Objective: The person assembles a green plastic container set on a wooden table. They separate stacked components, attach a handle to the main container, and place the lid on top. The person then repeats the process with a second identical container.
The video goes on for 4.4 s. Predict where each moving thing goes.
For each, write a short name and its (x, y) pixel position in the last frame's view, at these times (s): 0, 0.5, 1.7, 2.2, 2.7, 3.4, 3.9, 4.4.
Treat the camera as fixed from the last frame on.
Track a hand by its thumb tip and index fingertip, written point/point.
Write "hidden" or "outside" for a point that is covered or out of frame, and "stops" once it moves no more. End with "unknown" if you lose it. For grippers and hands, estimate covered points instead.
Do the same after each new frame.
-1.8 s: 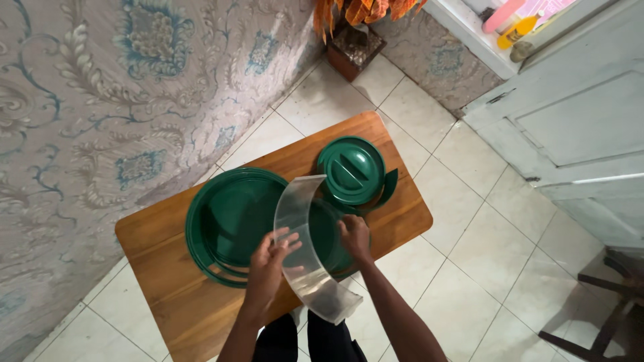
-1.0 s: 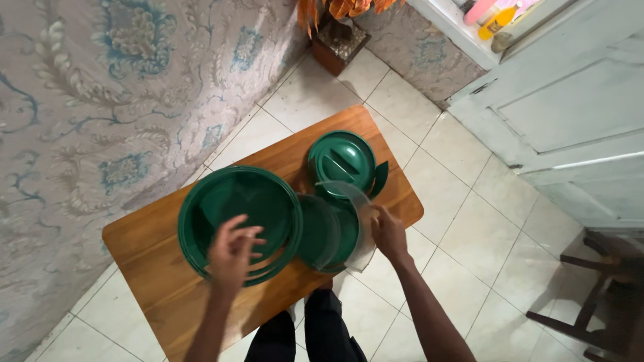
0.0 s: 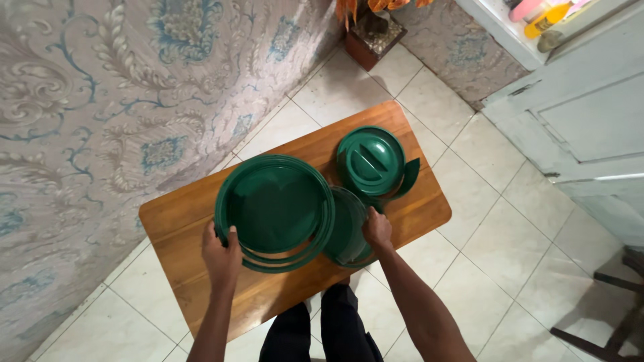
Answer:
clear curved plastic panel: (354, 223) (352, 225) (335, 234) stops
green curved container wall: (260, 171) (269, 169) (261, 168) (263, 168) (261, 164) (235, 178) (233, 198) (232, 201)
green plastic ring: (275, 213) (280, 210) (279, 205) (281, 205) (276, 203) (287, 204) (304, 203) (309, 210)
green plastic ring: (276, 215) (281, 212) (275, 206) (278, 208) (268, 206) (264, 208) (253, 219) (254, 223)
left hand: (232, 227)/(221, 218) (228, 223)/(235, 223) (252, 237)/(231, 214) (255, 228)/(237, 212) (247, 220)/(229, 203) (253, 225)/(231, 209) (237, 209)/(258, 203) (245, 203)/(255, 201)
right hand: (366, 217)/(369, 213) (361, 220)/(367, 204) (243, 243)/(249, 233) (240, 240)/(249, 237) (229, 232)/(243, 237) (238, 237)/(249, 228) (282, 241)/(289, 234) (276, 253)/(286, 251)

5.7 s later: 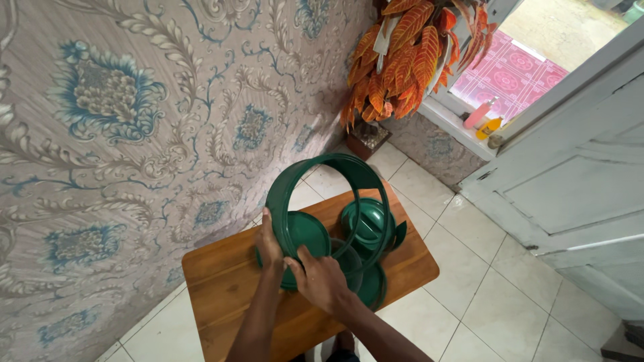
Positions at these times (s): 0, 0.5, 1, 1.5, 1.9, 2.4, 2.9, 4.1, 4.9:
green curved container wall: (281, 199) (276, 200) (292, 198) (302, 198) (301, 198) (306, 196) (292, 194) (294, 194) (299, 189)
green plastic ring: (335, 215) (332, 217) (342, 213) (341, 210) (345, 213) (356, 220) (348, 222) (329, 194) (345, 202)
green plastic ring: (312, 213) (303, 215) (305, 209) (297, 207) (300, 205) (312, 201) (299, 196) (274, 188) (287, 193)
left hand: (264, 211)/(280, 225) (254, 212)/(272, 213) (267, 223)/(276, 245) (282, 216)/(286, 222) (279, 202)/(284, 231) (282, 200)/(283, 228) (263, 196)/(262, 221) (270, 194)/(271, 227) (272, 199)/(279, 220)
right hand: (288, 262)/(300, 261) (294, 268)/(306, 267) (301, 253)/(308, 236) (313, 243)/(314, 239) (301, 239)/(304, 234) (300, 241)/(304, 242) (299, 253)/(313, 262) (307, 244)/(304, 229) (307, 223)/(313, 240)

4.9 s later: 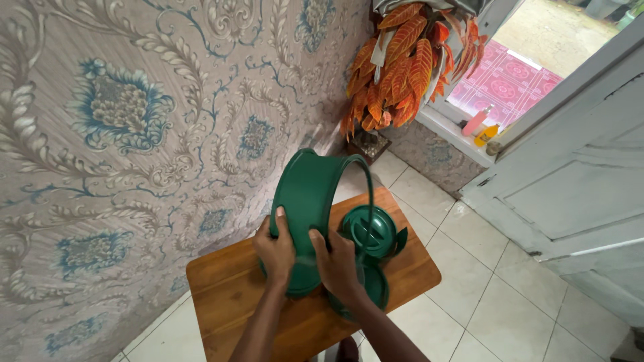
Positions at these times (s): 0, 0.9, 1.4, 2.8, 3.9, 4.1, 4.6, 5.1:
green curved container wall: (305, 199) (298, 199) (289, 206) (322, 246) (330, 256) (334, 257) (344, 261) (322, 280)
green plastic ring: (349, 211) (358, 219) (340, 207) (333, 204) (350, 212) (353, 213) (368, 190) (354, 218)
green plastic ring: (293, 203) (296, 201) (280, 199) (288, 228) (300, 233) (304, 234) (301, 247) (283, 269)
left hand: (279, 209)/(285, 229) (272, 204)/(280, 220) (260, 216)/(267, 236) (298, 237)/(301, 244) (303, 240)/(305, 251) (307, 240)/(309, 250) (289, 261)/(297, 268) (264, 282)/(281, 290)
right hand: (313, 232)/(319, 249) (322, 240)/(328, 261) (302, 240)/(319, 252) (332, 236)/(333, 236) (336, 237)/(335, 246) (340, 238)/(335, 243) (378, 215)/(375, 232) (382, 227)/(373, 233)

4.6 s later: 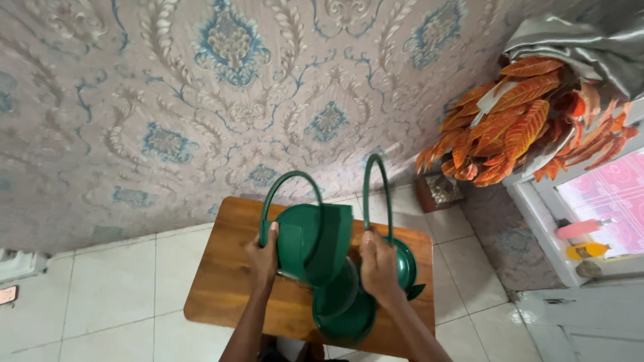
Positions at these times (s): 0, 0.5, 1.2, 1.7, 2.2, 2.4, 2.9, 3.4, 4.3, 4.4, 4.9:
green curved container wall: (320, 258) (292, 261) (282, 298) (289, 298) (283, 308) (283, 306) (290, 299) (317, 287) (332, 266) stops
green plastic ring: (377, 208) (348, 224) (397, 260) (396, 286) (381, 277) (378, 274) (405, 285) (390, 280) hidden hidden hidden
green plastic ring: (292, 221) (268, 229) (247, 262) (253, 262) (246, 271) (245, 269) (252, 262) (278, 250) (317, 225) stops
left hand: (274, 224)/(279, 236) (245, 227)/(255, 244) (217, 262)/(223, 261) (222, 265)/(231, 272) (216, 273)/(224, 274) (214, 273)/(225, 280) (220, 269)/(227, 282) (243, 256)/(250, 275) (299, 249)/(314, 248) (303, 246)/(318, 249) (308, 232)/(323, 236)
right hand: (370, 235)/(361, 250) (366, 248)/(357, 249) (369, 301)/(371, 290) (382, 318)/(382, 315) (371, 300)/(369, 296) (373, 301)/(371, 293) (388, 297)/(388, 291) (376, 299)/(382, 287) (342, 267)/(348, 252) (336, 256)/(344, 244) (336, 249)/(341, 244)

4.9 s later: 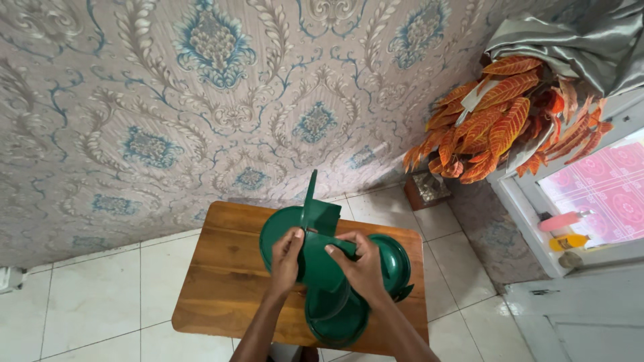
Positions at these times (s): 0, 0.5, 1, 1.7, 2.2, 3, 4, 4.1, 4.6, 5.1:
green curved container wall: (321, 265) (320, 269) (315, 269) (310, 281) (313, 289) (316, 262) (329, 231) stops
green plastic ring: (306, 219) (305, 218) (301, 218) (308, 225) (310, 236) (293, 237) (304, 221) stops
left hand: (299, 231)/(314, 234) (305, 232)/(318, 228) (307, 215)/(317, 222) (314, 214)/(308, 234) (318, 215)/(314, 233) (293, 198)/(296, 218) (301, 225)/(306, 243) (300, 219)/(303, 238) (309, 223)/(303, 244) (302, 216)/(303, 241)
right hand: (328, 246)/(333, 241) (313, 243)/(315, 230) (307, 255)/(308, 228) (306, 253)/(306, 244) (304, 253)/(307, 247) (331, 247)/(341, 224) (330, 250)/(328, 249) (323, 253)/(323, 260) (327, 236)/(326, 254) (327, 235)/(328, 254)

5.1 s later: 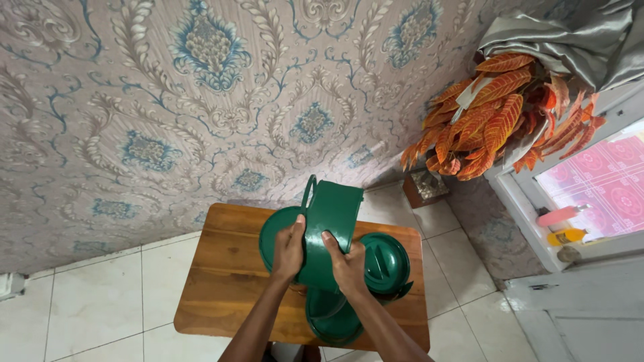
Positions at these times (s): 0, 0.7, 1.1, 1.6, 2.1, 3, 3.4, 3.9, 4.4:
green curved container wall: (329, 229) (327, 227) (330, 228) (332, 229) (332, 225) (344, 240) (333, 238) (348, 226) (336, 224)
green plastic ring: (305, 223) (302, 223) (305, 223) (304, 222) (303, 211) (268, 207) (291, 221) (307, 207) (305, 205)
left hand: (300, 217)/(302, 242) (298, 217)/(296, 241) (301, 218)/(300, 243) (302, 218)/(299, 243) (309, 221)/(309, 235) (249, 193)/(257, 212) (276, 207)/(298, 215) (290, 225)/(308, 216) (294, 227)/(295, 241)
right hand: (326, 235)/(327, 254) (325, 233)/(331, 259) (330, 235)/(335, 260) (335, 233)/(345, 262) (330, 213)/(328, 213) (367, 219)/(361, 225) (353, 220)/(345, 217) (369, 217)/(362, 213) (372, 209)/(356, 202)

